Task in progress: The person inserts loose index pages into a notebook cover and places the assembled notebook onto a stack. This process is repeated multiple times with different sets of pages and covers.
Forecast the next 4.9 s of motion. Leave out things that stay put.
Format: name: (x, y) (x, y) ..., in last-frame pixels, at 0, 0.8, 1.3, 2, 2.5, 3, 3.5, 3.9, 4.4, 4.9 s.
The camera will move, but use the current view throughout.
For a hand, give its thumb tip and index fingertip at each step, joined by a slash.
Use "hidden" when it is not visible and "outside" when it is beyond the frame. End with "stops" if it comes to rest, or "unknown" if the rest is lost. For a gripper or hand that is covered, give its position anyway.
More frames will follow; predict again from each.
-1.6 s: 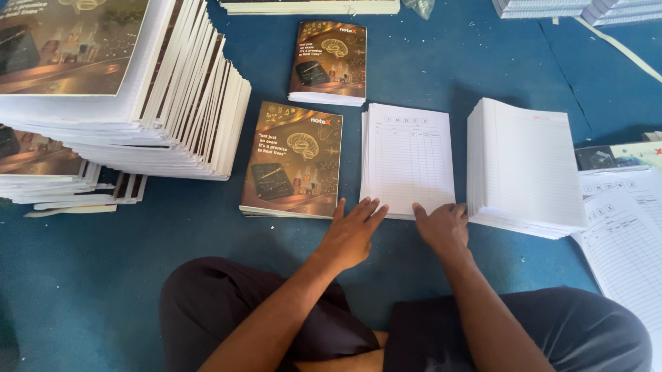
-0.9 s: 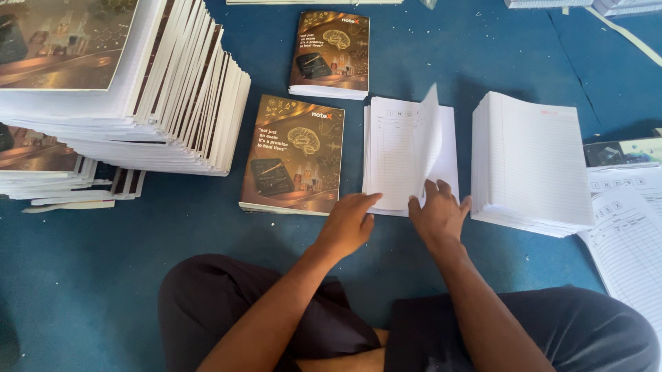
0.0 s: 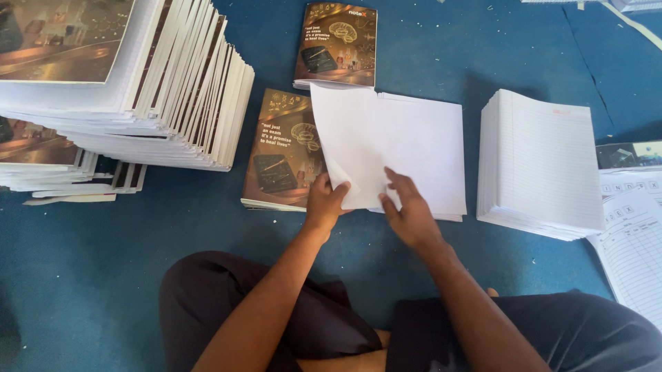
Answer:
folded white index sheet: (383, 152) (379, 168) (381, 173) (384, 175) (384, 174) (382, 171) (380, 175) (379, 176) (379, 171) (383, 172)
bunch of lined pages: (548, 162) (548, 162) (548, 162) (548, 162) (549, 163) (534, 163) (532, 165) (529, 165) (517, 158) (473, 139)
left hand: (348, 183)/(344, 176) (320, 193)/(311, 183) (295, 178)/(298, 176) (320, 180)/(321, 179) (324, 181)/(325, 181) (319, 195)/(291, 184) (317, 207)/(286, 186) (308, 203)/(293, 185) (310, 185)/(312, 183) (319, 181)/(325, 174)
right hand: (383, 197)/(388, 170) (397, 214)/(398, 204) (405, 206)/(403, 208) (489, 187)/(509, 171) (489, 188)/(509, 172) (521, 170)/(561, 170) (526, 184)/(577, 200) (519, 188)/(566, 196) (542, 174)/(556, 178) (497, 159)/(504, 146)

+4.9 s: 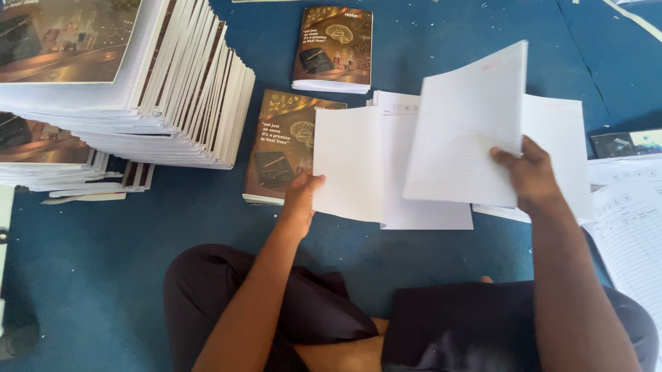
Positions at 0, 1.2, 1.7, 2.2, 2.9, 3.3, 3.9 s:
folded white index sheet: (385, 168) (402, 172) (392, 171) (384, 162) (386, 161) (387, 160) (381, 171)
bunch of lined pages: (468, 132) (406, 89) (392, 87) hidden hidden hidden hidden
left hand: (321, 177)/(327, 171) (347, 172)/(345, 160) (347, 176)/(338, 160) (338, 171)/(330, 152) (340, 170)/(347, 168) (342, 171)/(352, 169) (338, 166)/(349, 164)
right hand: (494, 152)/(501, 139) (432, 160)/(430, 151) (416, 175)/(419, 153) (411, 180)/(409, 157) (414, 178)/(410, 164) (413, 179)/(409, 166) (414, 172)/(411, 178)

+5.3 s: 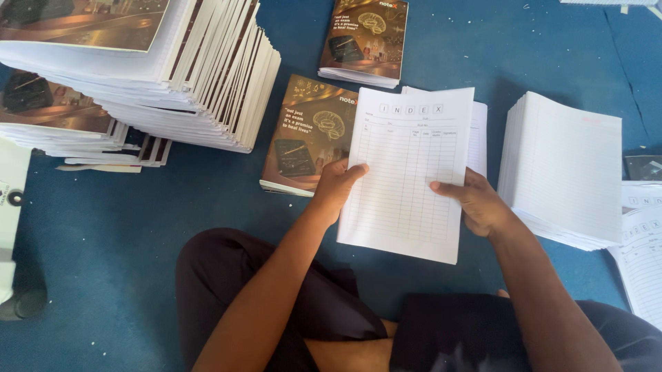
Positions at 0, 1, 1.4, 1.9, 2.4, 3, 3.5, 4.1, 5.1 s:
folded white index sheet: (405, 173) (432, 169) (433, 169) (435, 167) (433, 168) (435, 168) (404, 166) (398, 160) (427, 132)
brown noteX notebook cover: (312, 135) (312, 135) (312, 135) (310, 144) (308, 142) (305, 149) (308, 145) (311, 144) (341, 140)
left hand: (366, 167)/(374, 164) (319, 197)/(323, 179) (319, 192)/(325, 178) (332, 203)/(333, 195) (336, 184)/(329, 184) (336, 190)/(328, 186) (348, 174)/(334, 174) (332, 159)/(330, 152) (304, 141)/(296, 117)
right hand: (427, 184)/(433, 168) (450, 178)/(454, 164) (451, 177)/(457, 164) (453, 176)/(461, 163) (451, 176)/(457, 165) (453, 178)/(460, 165) (426, 177)/(432, 169) (393, 178)/(399, 166) (400, 175)/(401, 159)

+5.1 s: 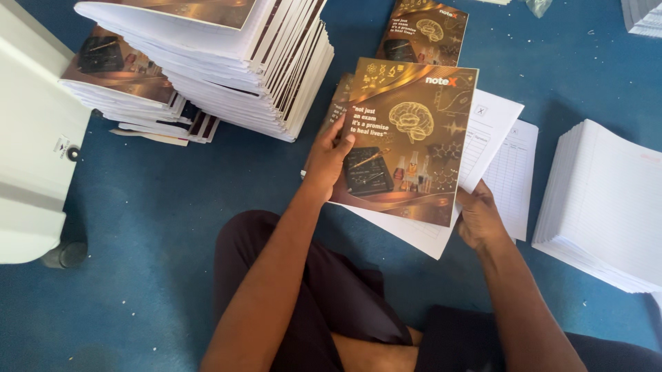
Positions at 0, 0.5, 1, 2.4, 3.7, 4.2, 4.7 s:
brown noteX notebook cover: (403, 141) (419, 147) (433, 159) (439, 160) (413, 139) stops
left hand: (356, 137)/(350, 113) (360, 138)/(358, 114) (371, 145)/(371, 119) (382, 151)/(382, 123) (367, 139)/(374, 129) stops
right hand: (447, 184)/(449, 169) (450, 184)/(452, 167) (451, 188)/(451, 175) (461, 190)/(461, 179) (452, 181)/(442, 170) (446, 184)/(445, 171) (440, 187)/(436, 176)

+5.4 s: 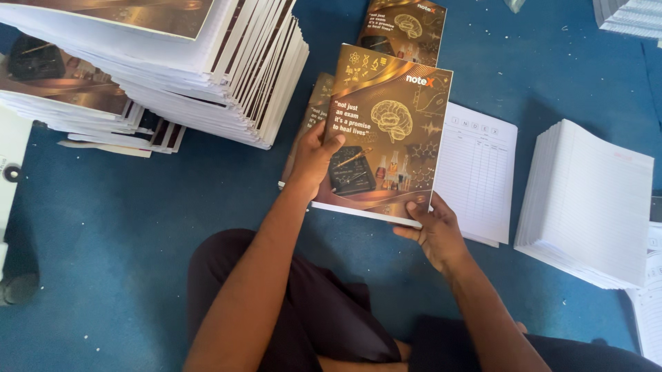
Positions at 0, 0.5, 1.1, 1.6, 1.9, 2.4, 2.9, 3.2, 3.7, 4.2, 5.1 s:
brown noteX notebook cover: (385, 132) (403, 107) (426, 26) (415, 20) (415, 30) (409, 31) stops
left hand: (343, 138)/(345, 124) (329, 119)/(335, 121) (341, 134)/(344, 135) (345, 131)/(350, 134) (345, 130)/(350, 133) (348, 131)/(352, 135) (350, 132)/(354, 135) (348, 140)/(355, 137) (341, 140)/(352, 133) (349, 142)/(350, 131) (373, 184)/(374, 165)
right hand: (411, 204)/(406, 191) (436, 171)/(430, 162) (451, 79)/(445, 77) (441, 62)/(439, 63) (439, 74)/(437, 73) (430, 78)/(437, 83) (426, 80)/(448, 55) (431, 68)/(443, 44) (433, 105)/(449, 80) (485, 145)/(492, 125) (532, 216)/(554, 210)

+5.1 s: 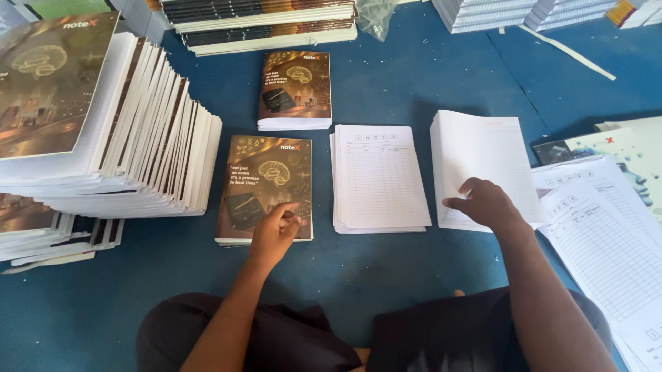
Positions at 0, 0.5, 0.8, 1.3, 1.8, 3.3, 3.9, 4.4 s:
folded white index sheet: (383, 177) (383, 177) (383, 177) (383, 177) (383, 177) (356, 170) (350, 177) (350, 184)
left hand: (299, 220)/(296, 204) (307, 229)/(315, 218) (336, 246)/(349, 221) (345, 254)/(357, 226) (345, 254)/(357, 225) (316, 201)/(331, 197) (306, 210)/(304, 196) (290, 215)/(276, 201)
right hand: (446, 203)/(465, 191) (436, 201)/(463, 188) (405, 213)/(425, 203) (387, 224)/(420, 204) (390, 229)/(423, 204) (349, 221)/(344, 203) (365, 213)/(372, 193) (374, 221)/(384, 214)

